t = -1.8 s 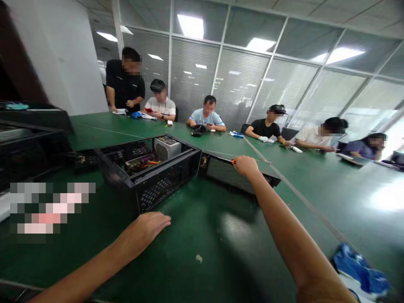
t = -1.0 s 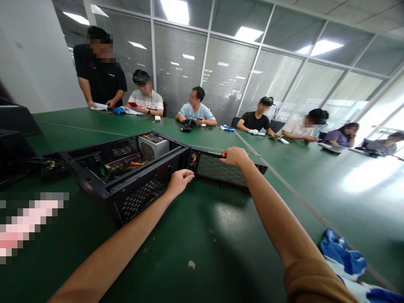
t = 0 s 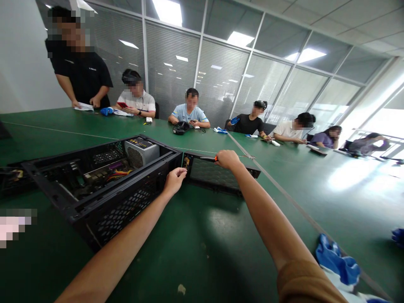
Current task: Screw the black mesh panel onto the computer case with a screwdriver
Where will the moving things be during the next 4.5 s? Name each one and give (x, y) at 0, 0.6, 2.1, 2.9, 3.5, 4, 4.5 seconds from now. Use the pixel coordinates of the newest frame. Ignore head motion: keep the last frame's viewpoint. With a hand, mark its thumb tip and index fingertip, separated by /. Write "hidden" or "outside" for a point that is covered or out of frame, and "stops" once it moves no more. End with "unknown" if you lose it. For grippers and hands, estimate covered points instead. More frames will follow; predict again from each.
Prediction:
orange and black screwdriver: (215, 158) (215, 156) (215, 162) (208, 208) (206, 214) (208, 214) (206, 189)
left hand: (186, 173)/(187, 172) (189, 169)/(188, 170) (192, 177)/(194, 177) (186, 159)/(193, 155) (185, 159)/(193, 154) (187, 160)/(194, 154) (190, 171)/(190, 170)
right hand: (216, 163)/(219, 160) (210, 164)/(218, 159) (213, 166)/(215, 161) (211, 212)/(210, 209) (210, 221)/(205, 216) (212, 220)/(207, 216) (211, 196)/(207, 188)

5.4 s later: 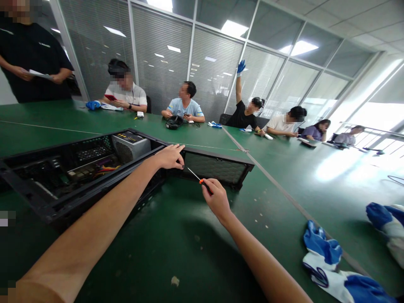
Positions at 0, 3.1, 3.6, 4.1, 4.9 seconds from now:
orange and black screwdriver: (201, 181) hidden hidden (179, 172) (179, 170)
left hand: (183, 169)/(183, 165) (180, 152)/(186, 149) stops

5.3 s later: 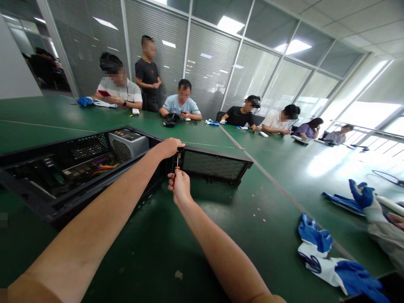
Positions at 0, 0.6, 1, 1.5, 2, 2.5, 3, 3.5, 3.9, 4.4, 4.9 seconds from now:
orange and black screwdriver: (177, 168) (177, 168) (176, 169) (176, 168) (176, 168) (176, 168) (176, 168) (176, 168) (179, 170) (192, 159) (199, 155)
right hand: (177, 170)/(176, 172) (176, 170)/(175, 172) (175, 168)/(173, 172) (177, 168)/(171, 170) (176, 168)/(171, 170) (176, 167)/(173, 171) (177, 168)/(174, 171) (177, 169)/(172, 171) (179, 170)/(175, 174) (193, 160)/(190, 164) (198, 158)/(195, 163)

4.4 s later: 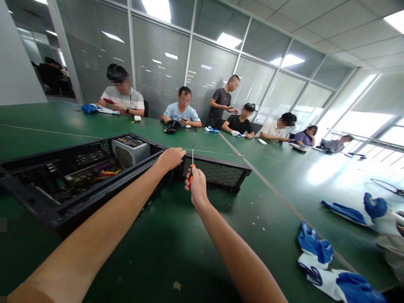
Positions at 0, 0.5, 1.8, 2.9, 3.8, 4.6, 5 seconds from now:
orange and black screwdriver: (193, 167) (199, 163) (183, 176) stops
right hand: (193, 168)/(190, 171) (198, 165)/(195, 170) (184, 176)/(181, 181) stops

